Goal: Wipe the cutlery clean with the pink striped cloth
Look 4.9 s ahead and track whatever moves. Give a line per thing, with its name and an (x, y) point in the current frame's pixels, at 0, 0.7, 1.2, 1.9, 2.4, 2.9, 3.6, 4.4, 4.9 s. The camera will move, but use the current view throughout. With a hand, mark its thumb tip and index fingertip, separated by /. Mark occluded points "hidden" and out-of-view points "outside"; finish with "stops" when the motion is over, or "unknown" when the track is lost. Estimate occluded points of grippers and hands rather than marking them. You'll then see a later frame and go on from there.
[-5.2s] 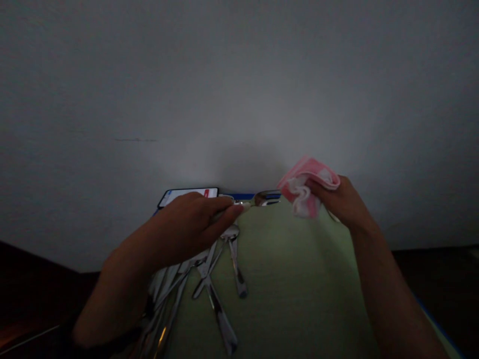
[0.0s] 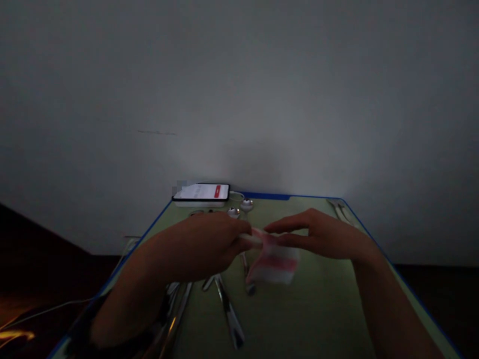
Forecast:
pink striped cloth: (273, 259) (293, 268) (301, 263) (297, 214) (261, 227) (254, 217) (254, 217) (254, 217) (246, 220)
white-handled fork: hidden (270, 233) (272, 232) (247, 194) (286, 197) (327, 231) (333, 215) stops
right hand: (281, 244)/(263, 235) (275, 254)/(276, 255) (281, 243)/(283, 250) (298, 194)/(296, 207) (289, 205)/(274, 199) (331, 226)/(326, 233) (339, 229)/(335, 223) (331, 227)/(323, 215) (256, 238)/(254, 224)

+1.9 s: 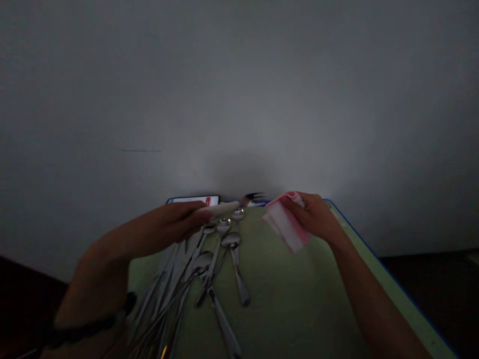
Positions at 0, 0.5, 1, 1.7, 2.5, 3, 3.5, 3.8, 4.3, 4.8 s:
pink striped cloth: (287, 219) (253, 236) (245, 227) (245, 227) (245, 227) (238, 231) (258, 228) (265, 233) stops
white-handled fork: (235, 205) (272, 205) (316, 233) (320, 216) stops
long thin steel spoon: (174, 296) (174, 296) (174, 296) (174, 296) (174, 296) (174, 296) (180, 296) (182, 296) (183, 291) (193, 279)
left hand: (213, 219)/(208, 230) (266, 225)/(257, 239) (304, 246)/(295, 250) (310, 248)/(301, 230) (300, 254)/(299, 240) (224, 237)/(215, 242) unknown
right hand: (282, 202)/(282, 213) (275, 213)/(261, 208) (317, 228)/(314, 235) (327, 230)/(322, 224) (319, 229)/(311, 217) (248, 247)/(246, 233) (264, 241)/(260, 230) (233, 282)/(231, 267) (235, 276)/(228, 262) (244, 261)/(233, 250)

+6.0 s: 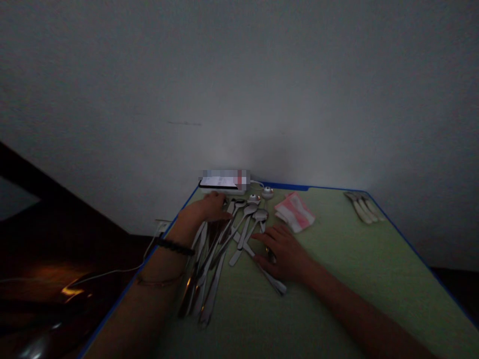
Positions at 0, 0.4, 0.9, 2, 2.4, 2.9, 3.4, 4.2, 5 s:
pink striped cloth: (295, 212) (295, 212) (295, 212) (295, 212) (295, 212) (295, 212) (295, 212) (295, 212) (309, 200)
white-handled spoon: (267, 204) (267, 204) (267, 204) (267, 204) (267, 204) (267, 204) (267, 204) (282, 202) (299, 204)
short steel spoon: (263, 231) (263, 231) (276, 234) (255, 240) (254, 240) (256, 232) (266, 221) stops
wide-handled steel spoon: (258, 261) (259, 262) (260, 263) hidden hidden (232, 263) (238, 252) hidden hidden
left hand: (230, 217)/(226, 202) (241, 215)/(233, 213) (259, 232)/(254, 232) (245, 225)/(233, 230) (239, 230)/(227, 225) (235, 233)/(229, 227) (247, 224)/(239, 218) (286, 220)/(277, 235) (286, 218)/(284, 221)
right hand: (259, 257)/(254, 238) (265, 241)/(275, 242) (276, 241)/(279, 244) (269, 232)/(265, 223) (256, 264)/(247, 242) (247, 278)/(235, 256) (271, 234)/(270, 224) (278, 222)/(276, 233) (323, 207)/(317, 205)

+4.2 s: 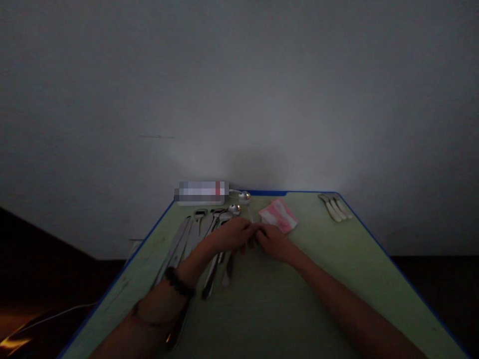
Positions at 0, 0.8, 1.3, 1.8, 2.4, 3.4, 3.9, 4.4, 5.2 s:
pink striped cloth: (278, 216) (286, 206) (279, 209) (291, 201) (277, 211) (280, 214) (282, 210) (278, 209) (283, 206)
white-handled spoon: (249, 212) (264, 213) (267, 210) (271, 214) (270, 219) (272, 224) (276, 222) stops
left hand: (261, 228)/(254, 244) (262, 226)/(261, 229) (261, 231)/(262, 231) (262, 233)/(265, 232) (264, 237)/(268, 238) (265, 237)/(268, 244) (266, 235)/(269, 245) (265, 232)/(266, 244) (266, 237)/(268, 247)
right hand: (255, 231)/(253, 242) (296, 212)/(291, 211) (297, 204)/(290, 203) (304, 203)/(297, 200) (282, 211)/(279, 205) (287, 203)/(278, 202) (292, 200)/(280, 203) (282, 208)/(280, 203) (293, 200)/(285, 202)

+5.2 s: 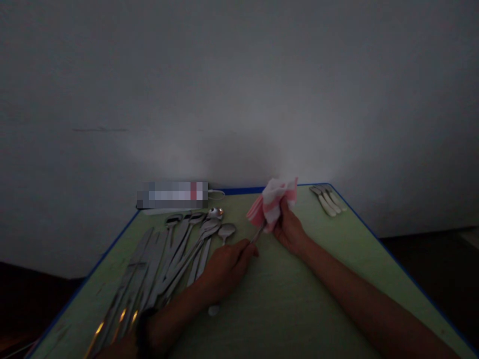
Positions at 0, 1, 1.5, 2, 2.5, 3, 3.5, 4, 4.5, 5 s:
pink striped cloth: (272, 203) (267, 210) (265, 214) (263, 217) (264, 210) (267, 209) (276, 202) (269, 207) stops
white-handled spoon: (260, 230) (262, 226) (257, 240) (255, 245) (253, 238) (254, 237) (262, 226) (257, 231) stops
left hand: (252, 245)/(255, 256) (251, 251)/(254, 256) (253, 254)/(250, 262) (253, 255)/(250, 262) (250, 249)/(253, 252) (252, 249)/(253, 254) (251, 254)/(258, 242) (248, 255)/(250, 238) (248, 253)/(243, 260) (245, 247)/(242, 262)

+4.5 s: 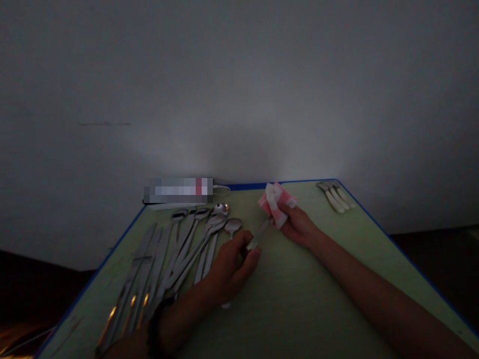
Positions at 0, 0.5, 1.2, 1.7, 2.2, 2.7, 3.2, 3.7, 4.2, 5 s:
pink striped cloth: (276, 203) (277, 204) (276, 205) (276, 207) (278, 207) (280, 205) (278, 206) (277, 206) (271, 212) (273, 213)
white-handled spoon: (264, 226) (262, 225) (266, 229) (268, 230) (266, 236) (265, 228) (268, 230) (268, 235) (266, 237) (267, 239)
left hand: (258, 249)/(252, 256) (254, 243)/(251, 258) (262, 248)/(256, 258) (265, 251)/(256, 262) (262, 254)/(255, 263) (260, 246)/(257, 256) (262, 252)/(261, 255) (265, 250)/(261, 267) stops
right hand: (279, 203)/(276, 197) (278, 203)/(275, 195) (280, 206)/(276, 193) (280, 200)/(275, 196) (278, 204)/(280, 195) (285, 197)/(277, 198) (284, 198)/(280, 193) (283, 200)/(277, 207) (272, 208)/(272, 204) (273, 206)/(270, 203)

